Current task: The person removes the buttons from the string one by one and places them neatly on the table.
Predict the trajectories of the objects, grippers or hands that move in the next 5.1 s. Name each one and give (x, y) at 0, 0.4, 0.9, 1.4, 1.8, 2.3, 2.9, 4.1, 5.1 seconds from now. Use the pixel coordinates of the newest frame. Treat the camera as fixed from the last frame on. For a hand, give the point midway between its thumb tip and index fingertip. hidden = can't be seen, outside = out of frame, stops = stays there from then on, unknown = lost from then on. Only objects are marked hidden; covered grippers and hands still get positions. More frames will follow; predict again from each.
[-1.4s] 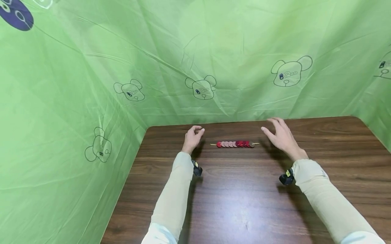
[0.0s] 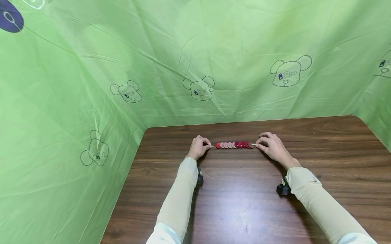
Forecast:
right hand: (257, 146) (258, 146) (259, 146) (259, 145) (259, 146) (258, 147) (258, 147) (256, 145) (249, 147)

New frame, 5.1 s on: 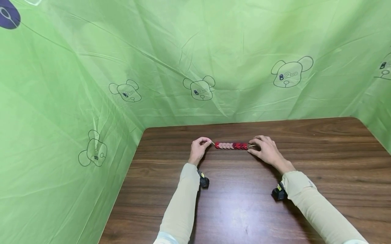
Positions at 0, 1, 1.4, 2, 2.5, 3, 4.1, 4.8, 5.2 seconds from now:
brown button: (250, 147) (252, 145) (254, 145) (258, 145) (261, 143) (250, 144) (225, 159) (222, 163) (221, 164)
right hand: (249, 148) (252, 146) (254, 146) (258, 146) (260, 143) (249, 145) (224, 161) (221, 166) (220, 166)

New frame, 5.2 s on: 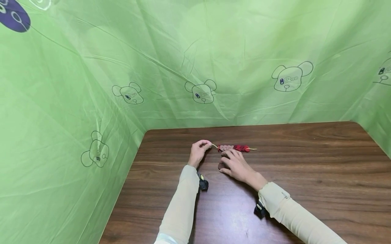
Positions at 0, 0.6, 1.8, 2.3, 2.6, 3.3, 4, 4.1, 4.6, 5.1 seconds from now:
right hand: (220, 168) (220, 168) (220, 165) (225, 154) (232, 149) (244, 149) (246, 149) stops

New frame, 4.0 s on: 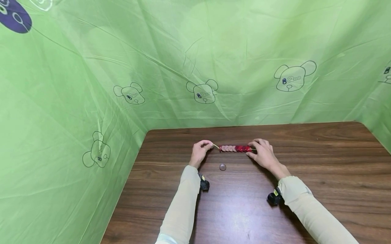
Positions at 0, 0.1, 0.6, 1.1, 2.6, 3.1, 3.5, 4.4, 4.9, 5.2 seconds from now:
bright red button: (249, 149) (249, 149) (248, 149) (249, 148) (257, 147) (258, 147) (260, 146) (257, 146) (249, 148) (244, 150)
right hand: (248, 150) (248, 150) (248, 150) (249, 149) (256, 148) (258, 148) (260, 148) (256, 148) (249, 150) (244, 151)

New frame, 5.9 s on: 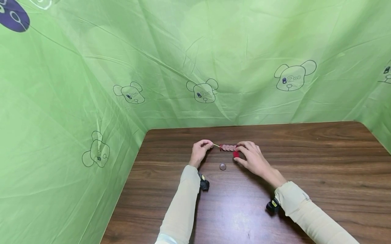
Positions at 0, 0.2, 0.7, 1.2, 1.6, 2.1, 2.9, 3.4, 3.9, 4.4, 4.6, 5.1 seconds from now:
bright red button: (236, 155) (234, 155) (230, 160) (226, 165) (224, 170) (222, 173) stops
right hand: (234, 156) (233, 157) (228, 162) (224, 168) (222, 172) (221, 175) (221, 176) (219, 175) (223, 168) (228, 161) (229, 160) (233, 156)

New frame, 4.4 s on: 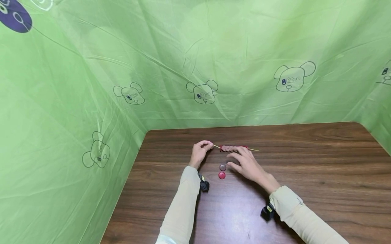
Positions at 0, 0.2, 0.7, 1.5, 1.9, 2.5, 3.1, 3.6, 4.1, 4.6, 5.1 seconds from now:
dark red button: hidden hidden hidden (245, 149) (246, 148) (246, 148) (248, 148) (251, 146) (254, 147) (256, 146) (257, 146)
right hand: (228, 162) (229, 160) (233, 156) (243, 150) (245, 149) (246, 149) (248, 148) (252, 148) (254, 148) stops

